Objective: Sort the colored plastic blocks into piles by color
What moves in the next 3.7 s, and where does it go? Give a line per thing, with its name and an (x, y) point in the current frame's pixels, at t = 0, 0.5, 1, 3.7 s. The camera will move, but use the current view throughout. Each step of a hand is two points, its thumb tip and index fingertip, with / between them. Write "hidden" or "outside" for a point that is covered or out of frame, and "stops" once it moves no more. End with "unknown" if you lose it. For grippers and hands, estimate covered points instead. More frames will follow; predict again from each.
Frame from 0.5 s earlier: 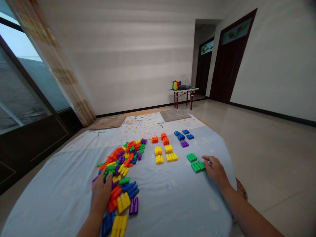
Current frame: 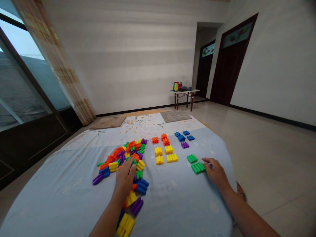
heap of mixed-color blocks: (125, 172) (128, 173) (128, 166) (128, 166)
left hand: (130, 166)/(131, 160) (116, 168)/(117, 165) (98, 179)/(104, 176) (98, 179)/(103, 177)
right hand: (206, 163)/(202, 160) (206, 163)/(203, 160) (149, 173)/(141, 167) (173, 166)/(170, 163)

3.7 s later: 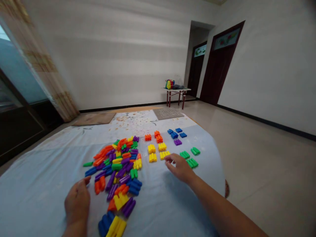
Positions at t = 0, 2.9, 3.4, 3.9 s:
blue plastic block: (135, 186) (185, 133) (182, 132) (180, 134)
right hand: (166, 163)/(164, 160) (183, 136)/(185, 131) (181, 134)/(185, 129) (161, 159)/(159, 156)

